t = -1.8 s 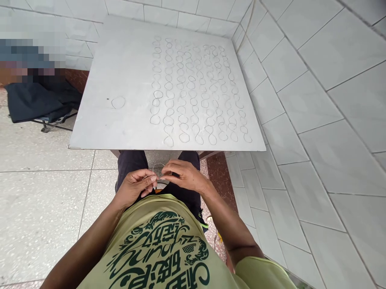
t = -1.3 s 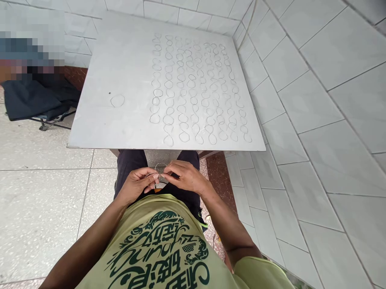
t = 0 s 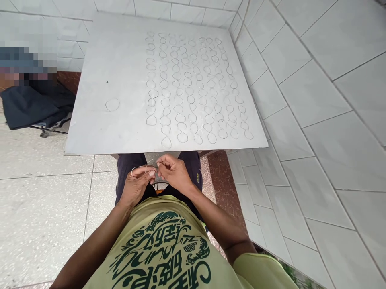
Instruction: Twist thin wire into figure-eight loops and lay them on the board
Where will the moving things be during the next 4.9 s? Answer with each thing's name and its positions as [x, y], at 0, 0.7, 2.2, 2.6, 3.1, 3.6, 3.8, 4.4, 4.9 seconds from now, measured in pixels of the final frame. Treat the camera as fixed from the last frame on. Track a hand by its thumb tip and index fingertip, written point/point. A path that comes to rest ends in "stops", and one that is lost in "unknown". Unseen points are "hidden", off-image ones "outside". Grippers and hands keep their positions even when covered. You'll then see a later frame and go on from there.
thin wire figure-eight: [150, 168] [156, 167] [162, 167] [159, 166] [150, 143] [150, 135] [150, 135] [151, 139] [150, 140]
left hand: [155, 173]/[155, 170] [143, 166]/[146, 161] [157, 173]/[161, 175] [155, 168]/[157, 169] [148, 142]/[147, 149] [148, 135]/[146, 144] [147, 134]/[145, 142] [141, 135]/[143, 135] [159, 157]/[155, 136]
right hand: [157, 165]/[157, 165] [166, 162]/[163, 164] [167, 159]/[163, 159] [163, 162]/[158, 163] [168, 162]/[164, 167] [169, 174]/[168, 181] [167, 176]/[166, 182] [169, 179]/[169, 186] [168, 182]/[167, 189]

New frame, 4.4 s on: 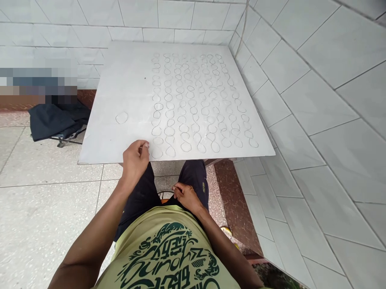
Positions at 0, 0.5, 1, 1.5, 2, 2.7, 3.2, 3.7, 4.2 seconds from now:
thin wire loop: [122, 117] [122, 117] [122, 117] [120, 124] [125, 149] [127, 170] [155, 180] [157, 180] [159, 181]
left hand: [147, 145]/[149, 145] [164, 166]/[159, 145] [157, 161]/[153, 142] [130, 134]/[125, 122] [130, 166]/[131, 151] [126, 173]/[126, 167] [152, 183]/[153, 184] [152, 180]/[154, 177] [154, 182]/[156, 174]
right hand: [174, 188]/[173, 195] [173, 191]/[172, 198] [174, 192]/[172, 197] [172, 194]/[170, 197] [171, 193]/[169, 196] [170, 189]/[169, 196] [159, 183]/[158, 187] [162, 177]/[161, 175] [162, 176]/[161, 174]

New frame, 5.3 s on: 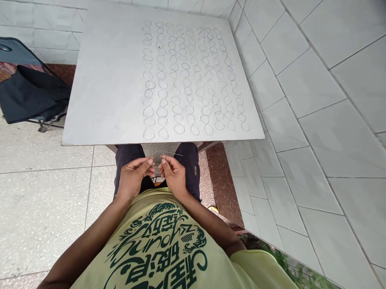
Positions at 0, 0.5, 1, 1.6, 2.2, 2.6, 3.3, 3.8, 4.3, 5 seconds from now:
thin wire loop: [160, 159] [159, 160] [156, 164] [158, 170] [152, 183] [155, 165] [154, 169] [155, 172] [151, 168] [154, 170]
left hand: [153, 161]/[153, 159] [154, 165]/[153, 162] [154, 164]/[152, 165] [156, 173]/[153, 174] [150, 187]/[149, 186] [146, 161]/[150, 163] [145, 157]/[149, 163] [144, 160]/[152, 168] [148, 162]/[151, 165] [153, 164]/[155, 168]
right hand: [163, 160]/[159, 158] [160, 165]/[152, 164] [157, 168]/[150, 167] [163, 164]/[157, 171] [162, 165]/[163, 177] [170, 158]/[168, 163] [169, 161]/[165, 166] [168, 164]/[166, 172] [168, 162]/[164, 168] [164, 165]/[162, 170]

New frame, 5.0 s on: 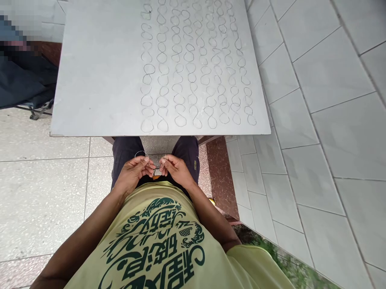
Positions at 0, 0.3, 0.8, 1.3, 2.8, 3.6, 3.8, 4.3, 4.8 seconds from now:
thin wire loop: [152, 165] [153, 162] [155, 159] [154, 154] [156, 172] [156, 159] [153, 152] [155, 136] [165, 133]
left hand: [150, 159]/[153, 163] [152, 160]/[154, 161] [154, 159]/[155, 162] [143, 149]/[153, 153] [148, 159]/[154, 169] [142, 148]/[152, 160] [140, 136]/[152, 150] [129, 99]/[151, 120] [162, 131]/[161, 135]
right hand: [162, 160]/[160, 165] [160, 161]/[155, 159] [162, 162]/[155, 158] [163, 158]/[158, 153] [162, 171]/[157, 169] [165, 159]/[163, 153] [163, 154]/[156, 152] [168, 130]/[162, 123] [174, 128]/[170, 127]

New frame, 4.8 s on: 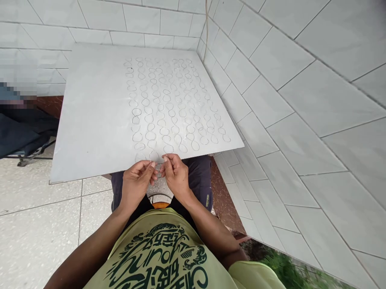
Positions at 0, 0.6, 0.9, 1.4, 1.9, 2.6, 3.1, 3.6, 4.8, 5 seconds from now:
thin wire loop: [158, 165] [156, 169] [155, 166] [158, 170] [160, 173] [157, 182] [156, 181] [156, 172] stops
left hand: [156, 164]/[156, 167] [154, 173]/[160, 175] [153, 167]/[157, 163] [156, 175]/[162, 179] [154, 175]/[160, 174] [156, 186]/[159, 190] [147, 188]/[150, 196] [149, 175]/[154, 179] [155, 182]/[156, 180] [154, 183]/[157, 182]
right hand: [166, 159]/[162, 158] [159, 170]/[151, 168] [161, 168]/[156, 160] [163, 172]/[155, 173] [165, 171]/[162, 165] [158, 179]/[160, 181] [158, 185]/[163, 186] [163, 159]/[161, 164] [160, 158]/[158, 167] [161, 158]/[157, 164]

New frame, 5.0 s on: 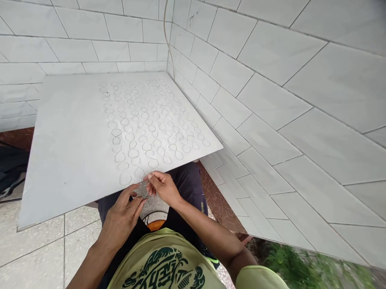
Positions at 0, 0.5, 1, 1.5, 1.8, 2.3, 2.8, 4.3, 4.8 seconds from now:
thin wire loop: [142, 189] [142, 193] [141, 193] [140, 193] [140, 192] [143, 192] [141, 192] [130, 194] [132, 195]
left hand: [143, 203]/[146, 201] [143, 204]/[147, 203] [142, 203]/[145, 202] [144, 202]/[145, 200] [142, 202]/[133, 188] [144, 207]/[144, 199] [143, 201]/[142, 198] [126, 185]/[128, 184] [131, 187]/[132, 187]
right hand: [146, 175]/[144, 182] [149, 178]/[144, 176] [148, 180]/[143, 180] [147, 179]/[140, 177] [148, 176]/[141, 175] [148, 176]/[142, 175] [145, 177]/[140, 177] [134, 193]/[137, 195] [136, 197]/[140, 200]

